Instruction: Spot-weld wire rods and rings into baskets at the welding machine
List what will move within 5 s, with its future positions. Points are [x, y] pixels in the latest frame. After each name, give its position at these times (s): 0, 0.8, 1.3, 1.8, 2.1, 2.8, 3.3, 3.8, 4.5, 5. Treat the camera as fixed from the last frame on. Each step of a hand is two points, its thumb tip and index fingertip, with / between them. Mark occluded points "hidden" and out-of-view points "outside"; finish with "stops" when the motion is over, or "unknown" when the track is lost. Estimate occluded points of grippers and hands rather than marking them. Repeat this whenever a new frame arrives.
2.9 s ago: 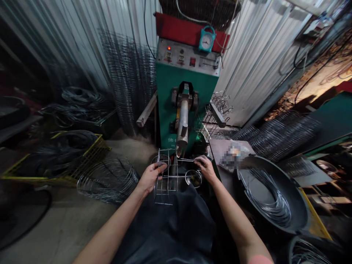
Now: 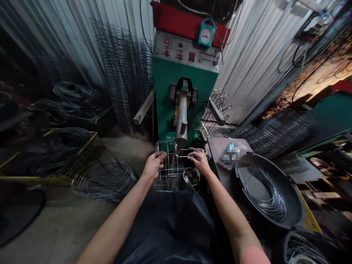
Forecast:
wire basket with hoop handle: [169, 167] [170, 179] [173, 210] [168, 209] [163, 196] [164, 183] [167, 173] [169, 170] [169, 170] [170, 167]
left hand: [168, 154]/[164, 154] [168, 163]/[163, 163] [151, 256]/[160, 225] [147, 237]/[143, 218] [152, 204]/[150, 195] [163, 176]/[158, 173] [167, 164]/[162, 165] [169, 160]/[164, 162] [168, 159]/[162, 161] [168, 157]/[164, 158]
right hand: [187, 156]/[187, 157] [180, 191]/[179, 184] [196, 175]/[189, 181] [207, 165]/[199, 172] [195, 198]/[194, 188] [188, 169]/[189, 171] [187, 158]/[189, 162] [187, 154]/[189, 157] [192, 159]/[193, 162] [188, 156]/[191, 160]

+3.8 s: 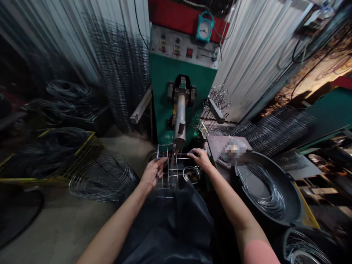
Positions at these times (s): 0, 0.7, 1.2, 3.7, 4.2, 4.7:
wire basket with hoop handle: [168, 170] [167, 169] [169, 167] hidden hidden [172, 250]
right hand: [186, 153]/[188, 156] [191, 159]/[193, 161] [187, 155]/[190, 159] unknown

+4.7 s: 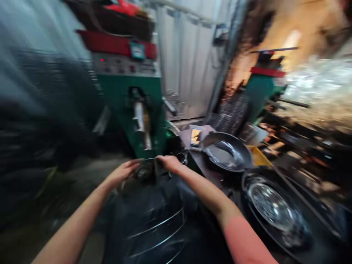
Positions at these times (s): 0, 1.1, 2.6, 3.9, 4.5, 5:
wire basket with hoop handle: [154, 216] [153, 223] [152, 204] [148, 204] [148, 203] [151, 201]
left hand: [141, 157]/[143, 157] [126, 161]/[131, 163] [131, 156]/[138, 153] [131, 154]/[135, 149] [126, 233]/[134, 227] [136, 225]/[138, 220]
right hand: [158, 164]/[152, 161] [150, 162]/[146, 160] [150, 152]/[147, 151] [155, 151]/[154, 149] [173, 219]/[168, 212] [168, 216]/[162, 217]

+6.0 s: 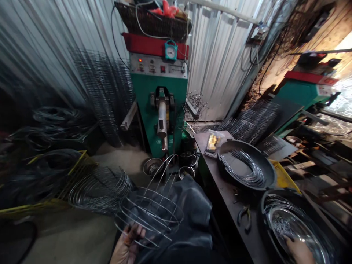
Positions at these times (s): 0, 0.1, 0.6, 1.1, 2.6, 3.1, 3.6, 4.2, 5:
wire basket with hoop handle: [151, 211] [148, 212] [147, 210] [151, 192] [146, 200] [144, 203] [150, 203] [150, 184] [152, 179]
left hand: [139, 227]/[135, 225] [134, 224]/[132, 227] [134, 225]/[131, 225] [145, 204]/[140, 199] [141, 206]/[138, 205] [120, 207]/[116, 203] [164, 177]/[160, 170] [166, 163]/[163, 160] [165, 153]/[162, 154]
right hand: [285, 233]/[285, 241] [288, 238]/[288, 246] [278, 232]/[278, 234] [287, 238]/[287, 239] [168, 169]/[169, 175] [166, 172]/[167, 178] [166, 169]/[168, 175] [168, 156]/[169, 161] [167, 148]/[168, 152]

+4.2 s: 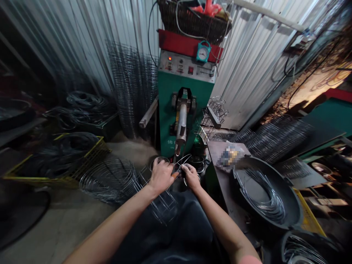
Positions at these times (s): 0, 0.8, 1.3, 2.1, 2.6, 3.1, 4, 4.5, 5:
wire basket with hoop handle: [158, 194] [161, 186] [159, 184] [154, 213] [155, 205] [155, 199] [152, 200] [145, 208] [149, 210]
left hand: [178, 172]/[176, 168] [179, 161]/[175, 160] [174, 160]/[170, 160] [143, 237]/[155, 237] unknown
right hand: [181, 165]/[181, 170] [182, 156]/[181, 160] [176, 186]/[173, 189] [180, 199]/[175, 204] [217, 198]/[213, 190] unknown

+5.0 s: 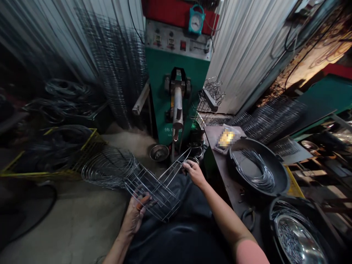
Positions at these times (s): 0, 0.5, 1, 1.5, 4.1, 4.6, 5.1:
wire basket with hoop handle: [154, 190] [159, 196] [160, 188] [160, 175] outside hidden hidden
left hand: [148, 198]/[143, 185] [160, 180]/[153, 167] [179, 167]/[175, 162] [178, 155]/[174, 152] outside unknown
right hand: [183, 162]/[185, 170] [181, 163]/[183, 170] [184, 157]/[183, 164] [182, 147]/[182, 154] unknown

